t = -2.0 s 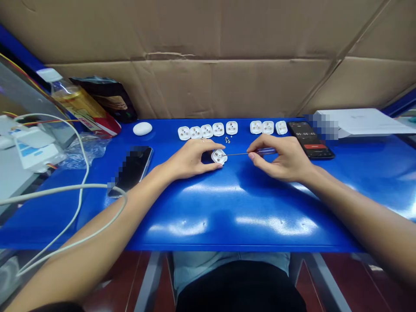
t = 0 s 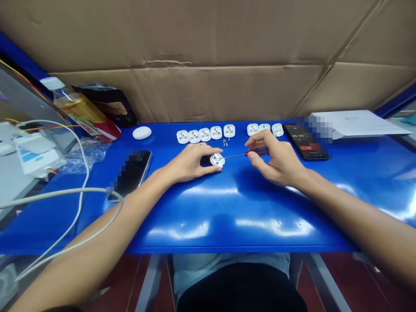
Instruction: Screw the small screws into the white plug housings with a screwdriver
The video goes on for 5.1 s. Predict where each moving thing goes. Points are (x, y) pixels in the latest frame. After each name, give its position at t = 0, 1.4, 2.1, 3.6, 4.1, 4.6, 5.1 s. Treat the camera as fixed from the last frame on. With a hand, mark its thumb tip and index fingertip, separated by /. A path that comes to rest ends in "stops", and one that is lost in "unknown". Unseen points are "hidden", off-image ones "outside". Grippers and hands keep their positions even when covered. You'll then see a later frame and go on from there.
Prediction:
purple-handled screwdriver: (254, 153) (252, 153) (251, 154) (249, 157) (248, 154) (269, 134) (281, 122)
white plug housing: (217, 160) (217, 161) (217, 161) (216, 160) (216, 161) (218, 161) (230, 156)
left hand: (222, 170)/(225, 152) (221, 170)/(225, 153) (221, 169)/(224, 154) (220, 170)/(223, 154) (220, 170)/(224, 154) (219, 170)/(220, 156) (234, 167)/(236, 145)
right hand: (247, 155)/(246, 148) (247, 154)/(244, 144) (245, 157)/(245, 147) (243, 162)/(241, 156) (242, 152)/(242, 152) (265, 126)/(269, 130) (276, 113)/(282, 115)

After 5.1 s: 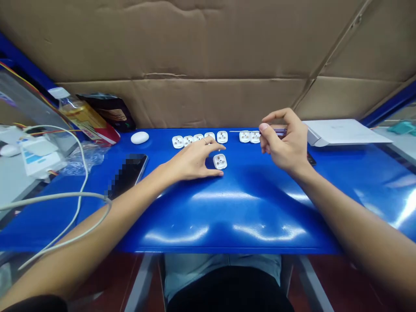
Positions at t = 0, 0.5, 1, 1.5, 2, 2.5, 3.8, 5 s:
purple-handled screwdriver: (263, 131) (265, 129) (266, 130) (270, 125) (264, 129) (250, 128) (239, 126) (238, 139)
white plug housing: (220, 161) (232, 141) (233, 136) (230, 136) (227, 136) (223, 137) stops
white plug housing: (244, 136) (244, 136) (244, 136) (244, 135) (240, 158) (211, 163) (205, 161) (205, 160)
left hand: (224, 172)/(227, 151) (235, 144)/(236, 138) (234, 138)/(236, 131) (244, 140)/(247, 129) (240, 161)/(243, 151) (212, 169)/(216, 158) (206, 169)/(213, 153) (208, 157)/(209, 144)
right hand: (258, 123)/(264, 124) (260, 121)/(269, 120) (260, 123)/(266, 121) (266, 117)/(272, 120) (260, 123)/(269, 124) (250, 132)/(244, 133) (234, 138)/(232, 130) (233, 141)/(234, 140)

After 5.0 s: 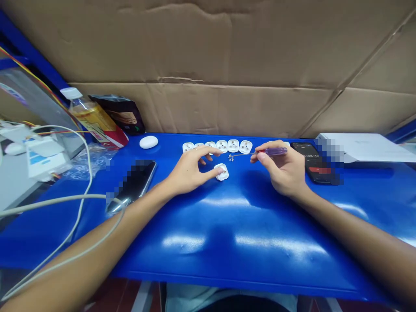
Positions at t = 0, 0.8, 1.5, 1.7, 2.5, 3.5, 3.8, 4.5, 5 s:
purple-handled screwdriver: (261, 153) (258, 164) (257, 172) (256, 171) (259, 169) (263, 163) (263, 164) (256, 168) (253, 173)
left hand: (226, 170)/(226, 154) (225, 170)/(225, 170) (225, 173)/(222, 173) (224, 178)/(222, 168) (229, 170)/(229, 166) (229, 168)/(228, 167) (229, 170)/(230, 168) (225, 187)/(228, 167) (228, 187)/(231, 171)
right hand: (256, 154)/(257, 153) (252, 170)/(250, 164) (246, 180)/(245, 172) (246, 178)/(245, 171) (251, 175)/(249, 168) (256, 165)/(256, 162) (254, 166)/(254, 163) (248, 172)/(248, 169) (246, 177)/(245, 172)

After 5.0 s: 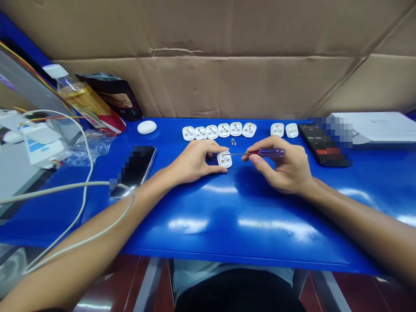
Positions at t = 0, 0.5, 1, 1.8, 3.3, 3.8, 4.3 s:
left hand: (231, 171)/(233, 154) (231, 170)/(233, 153) (230, 169)/(234, 153) (230, 168)/(233, 153) (228, 170)/(230, 153) (228, 172)/(226, 154) (229, 172)/(224, 156)
right hand: (249, 158)/(249, 154) (249, 158)/(249, 153) (250, 160)/(250, 153) (250, 160)/(251, 154) (261, 144)/(261, 141) (260, 144)/(260, 140) (257, 148)/(257, 144)

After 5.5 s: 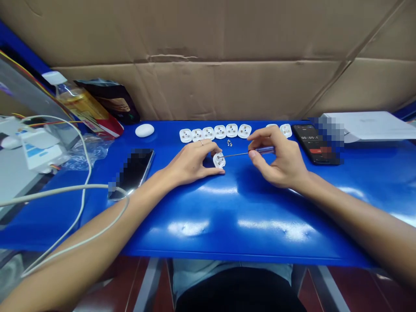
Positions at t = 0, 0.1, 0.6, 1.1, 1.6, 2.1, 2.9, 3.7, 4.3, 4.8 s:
left hand: (224, 173)/(219, 157) (224, 172)/(219, 157) (224, 172)/(219, 157) (222, 172)/(218, 156) (223, 172)/(218, 157) (223, 172)/(217, 157) (228, 172)/(220, 158) (228, 172)/(225, 150) (224, 155)/(222, 145) (223, 152)/(222, 151)
right hand: (249, 153)/(248, 143) (250, 150)/(248, 145) (250, 153)/(248, 142) (247, 156)/(247, 145) (248, 153)/(247, 144) (247, 155)/(247, 144) (244, 146)/(247, 148) (251, 139)/(253, 139) (255, 140)/(257, 142) (254, 146)/(256, 146)

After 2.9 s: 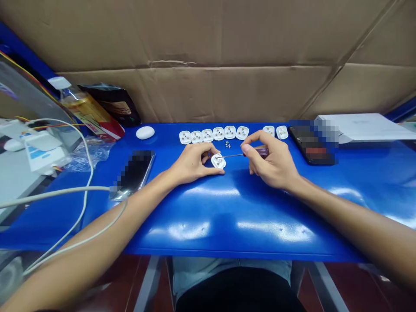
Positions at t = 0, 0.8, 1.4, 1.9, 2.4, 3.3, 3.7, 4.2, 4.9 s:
purple-handled screwdriver: (251, 153) (253, 145) (252, 147) (251, 152) (252, 151) (252, 158) (252, 162) (251, 163) (251, 157)
small metal screw: hidden (226, 146) (223, 146) (220, 150) (220, 152) (221, 160) (222, 161) (222, 163) hidden
left hand: (226, 172)/(218, 159) (227, 172)/(223, 151) (222, 155)/(221, 146) (221, 153)/(220, 152) (221, 154)/(218, 154) (224, 174)/(226, 150) (225, 171)/(224, 156) stops
right hand: (241, 147)/(244, 149) (248, 140)/(250, 141) (252, 142)/(254, 143) (251, 147)/(252, 147) (251, 146)/(253, 147) (246, 158)/(246, 156) (244, 163)/(242, 160) (243, 164)/(242, 162) (245, 155)/(246, 147)

